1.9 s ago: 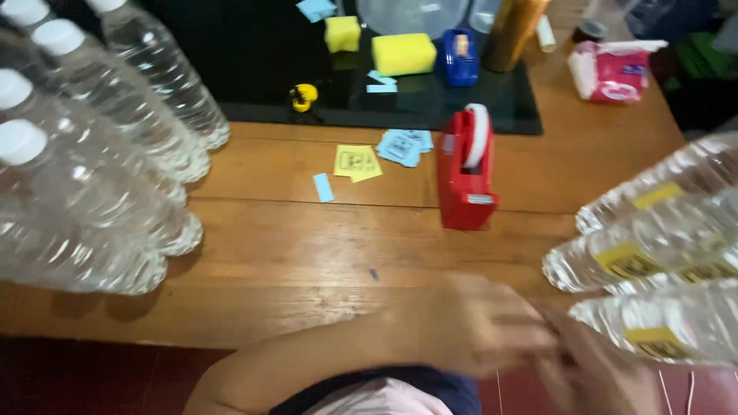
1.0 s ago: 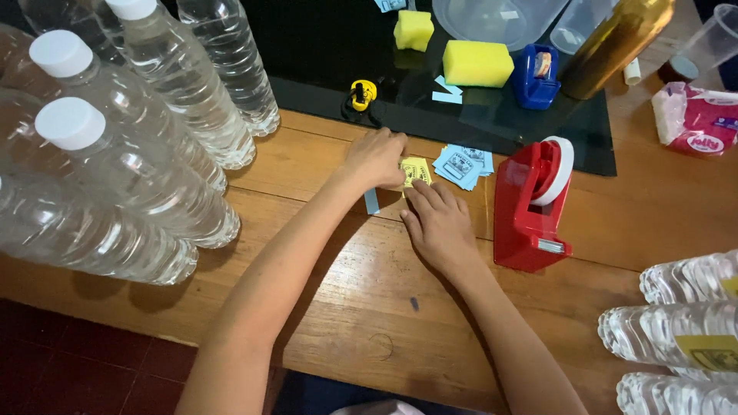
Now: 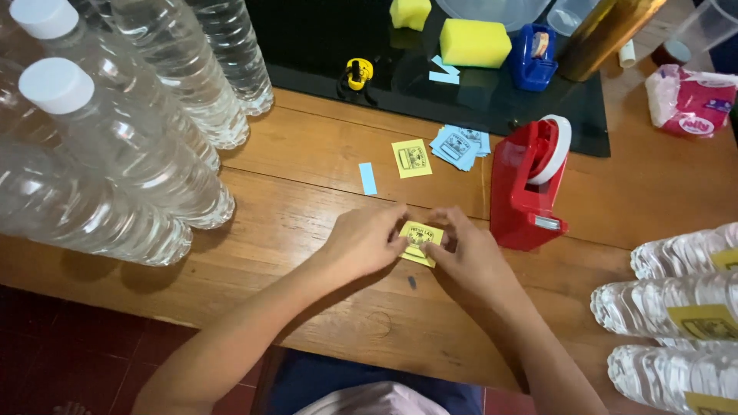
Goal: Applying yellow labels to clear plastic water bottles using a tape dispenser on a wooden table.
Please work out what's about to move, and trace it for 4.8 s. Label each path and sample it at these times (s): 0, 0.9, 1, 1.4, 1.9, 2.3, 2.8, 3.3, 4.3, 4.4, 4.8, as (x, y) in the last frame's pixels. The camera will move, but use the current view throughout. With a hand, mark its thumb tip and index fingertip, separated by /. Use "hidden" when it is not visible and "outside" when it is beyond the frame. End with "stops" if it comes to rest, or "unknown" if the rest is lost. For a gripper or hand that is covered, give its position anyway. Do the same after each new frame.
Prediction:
strip of clear tape: hidden (549, 213) (558, 216) (554, 261) (540, 268) (522, 276) (474, 286) (440, 272) (416, 249) stops
left hand: (406, 242)/(410, 223) (478, 255)/(479, 242) (479, 255)/(480, 244) (509, 253)/(507, 251) (551, 240)/(538, 250) (524, 245)/(509, 258) (455, 265)/(445, 236) (404, 247)/(405, 234) (395, 240)/(398, 236) (396, 242)/(397, 238) (394, 242)/(395, 242)
right hand: (424, 253)/(429, 220) (549, 208)/(547, 207) (561, 216)/(557, 215) (545, 288)/(538, 297) (532, 291)/(526, 290) (525, 299)/(519, 297) (482, 312)/(501, 265) (469, 298)/(481, 254) (443, 257)/(460, 233) (443, 258)/(461, 234) (436, 258)/(456, 233)

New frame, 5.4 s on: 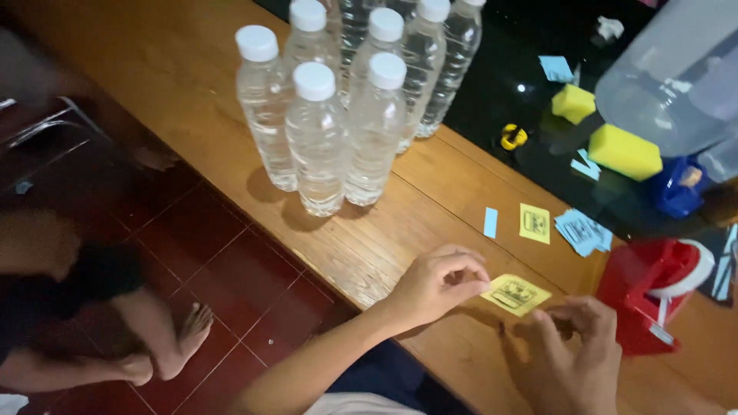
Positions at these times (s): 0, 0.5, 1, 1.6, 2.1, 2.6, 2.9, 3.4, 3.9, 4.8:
yellow printed paper label: (515, 295) (327, 136) (280, 100) (492, 160) (681, 188) (685, 256) (594, 304) (581, 278) (587, 275) (587, 285)
clear water bottle with white cap: (318, 146) (318, 146) (319, 147) (480, 228) (600, 258) (599, 252) stops
strip of clear tape: (515, 295) (325, 135) (278, 98) (493, 159) (685, 188) (692, 257) (599, 304) (585, 278) (590, 275) (591, 285)
left hand: (488, 285)/(484, 284) (306, 183)/(282, 164) (330, 170)/(267, 143) (478, 263)/(440, 180) (605, 280)/(621, 185) (616, 286)/(634, 229) (555, 282)/(556, 277) (550, 260)/(549, 258) (577, 260)/(563, 252) (556, 286)/(553, 278)
right hand: (531, 318)/(556, 312) (385, 133)/(375, 72) (291, 110)/outside (506, 185)/(611, 66) (691, 223)/outside (734, 315)/outside (635, 340)/(695, 285) (617, 300)/(648, 259) (617, 291)/(634, 260) (619, 294)/(633, 261)

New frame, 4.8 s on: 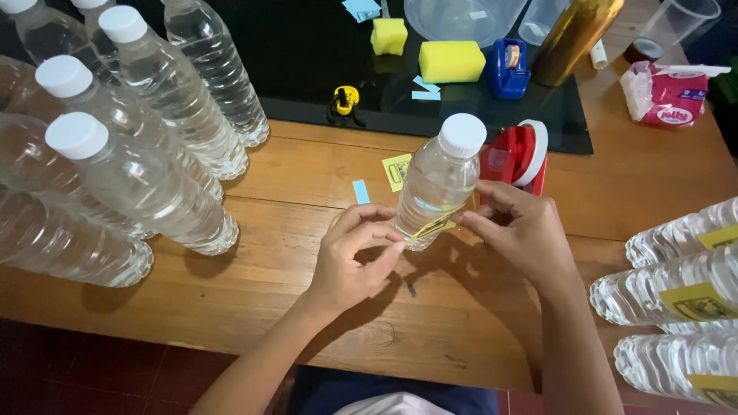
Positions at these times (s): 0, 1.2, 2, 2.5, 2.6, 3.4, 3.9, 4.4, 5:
yellow printed paper label: (435, 224) (431, 217) (431, 213) (434, 219) (445, 220) (432, 208) stops
strip of clear tape: (435, 224) (431, 217) (431, 213) (436, 221) (451, 221) hidden hidden hidden hidden
left hand: (404, 244)/(397, 238) (394, 216)/(395, 211) (400, 208)/(399, 200) (403, 203)/(399, 178) (431, 229)/(440, 209) (447, 241)/(454, 253) (448, 237)/(455, 244) stops
right hand: (464, 217)/(462, 180) (450, 226)/(461, 179) (449, 221)/(460, 179) (464, 234)/(470, 181) (476, 238)/(479, 199) (488, 255)/(498, 246) (492, 261)/(496, 243) (478, 248)/(482, 229) (478, 247)/(484, 224)

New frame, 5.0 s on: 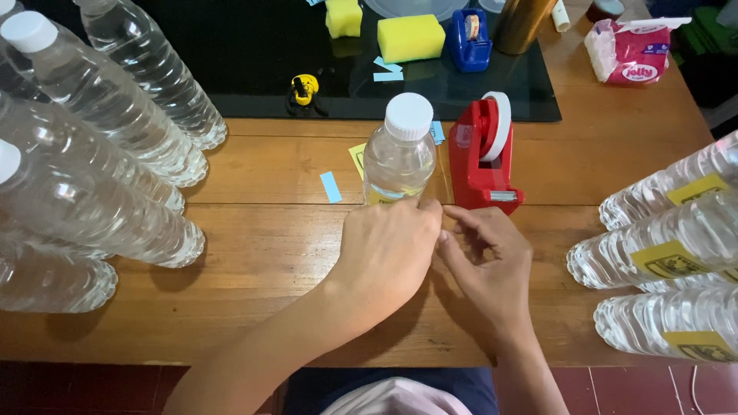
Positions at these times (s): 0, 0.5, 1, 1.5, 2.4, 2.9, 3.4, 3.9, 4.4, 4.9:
yellow printed paper label: (391, 197) (390, 209) (396, 206) (398, 201) (367, 158) (391, 168) (390, 177) (392, 173) stops
clear water bottle with white cap: (398, 164) (398, 164) (398, 164) (402, 165) (370, 149) (391, 160) stops
left hand: (411, 225)/(419, 231) (404, 240)/(424, 209) (385, 229)/(344, 151) (419, 213)/(382, 136) (381, 156)/(367, 118) (384, 147)/(380, 123) (356, 159)/(376, 127) (377, 161)/(378, 125) (367, 153)/(381, 122) (355, 162)/(373, 125)
right hand: (440, 231)/(443, 208) (442, 219)/(434, 216) (438, 202)/(436, 202) (436, 191)/(433, 193) (413, 144)/(378, 132) (399, 140)/(381, 120) (393, 152)/(381, 127) (401, 155)/(384, 131) (409, 156)/(390, 134) (413, 152)/(390, 131)

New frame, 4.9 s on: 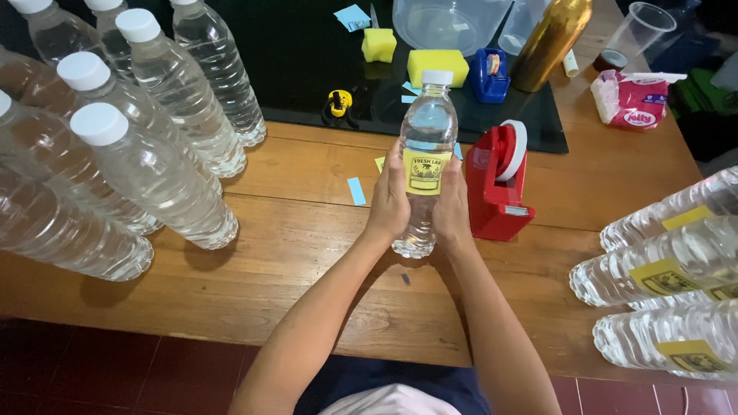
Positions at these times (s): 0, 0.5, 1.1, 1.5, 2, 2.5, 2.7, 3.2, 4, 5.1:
yellow printed paper label: (426, 172) (415, 164) (418, 176) (420, 183) (420, 189) (421, 188) (426, 180) (423, 181) (419, 190) (419, 168)
left hand: (399, 160)/(412, 133) (413, 164)/(390, 130) (405, 166)/(406, 140) (392, 171)/(410, 145) (417, 172)/(409, 151) (392, 163)/(417, 142) (420, 169)/(412, 138) (389, 171)/(409, 142) (386, 162)/(414, 144) (422, 175)/(404, 138)
right hand: (449, 156)/(425, 140) (411, 171)/(420, 144) (448, 164)/(429, 147) (434, 172)/(423, 148) (412, 185)/(408, 149) (449, 166)/(406, 149) (424, 176)/(424, 146) (422, 177)/(422, 148) (415, 183)/(416, 156) (415, 178)/(415, 154)

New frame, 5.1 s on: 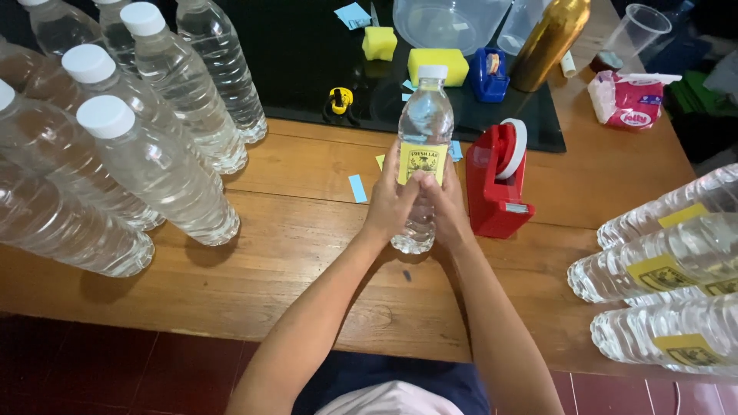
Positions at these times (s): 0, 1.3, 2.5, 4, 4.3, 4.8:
yellow printed paper label: (422, 164) (425, 186) (425, 168) (472, 238) (572, 265) (690, 227)
clear water bottle with white cap: (422, 160) (427, 168) (425, 162) (468, 204) (568, 224) (702, 193)
left hand: (425, 170)/(407, 134) (393, 166)/(419, 146) (417, 169)/(410, 138) (461, 221)/(463, 148) (563, 246)/(576, 153) (728, 211)/outside
right hand: (419, 173)/(418, 150) (455, 158)/(402, 166) (461, 173)/(430, 151) (463, 174)/(483, 120) (599, 183)/(612, 118) outside

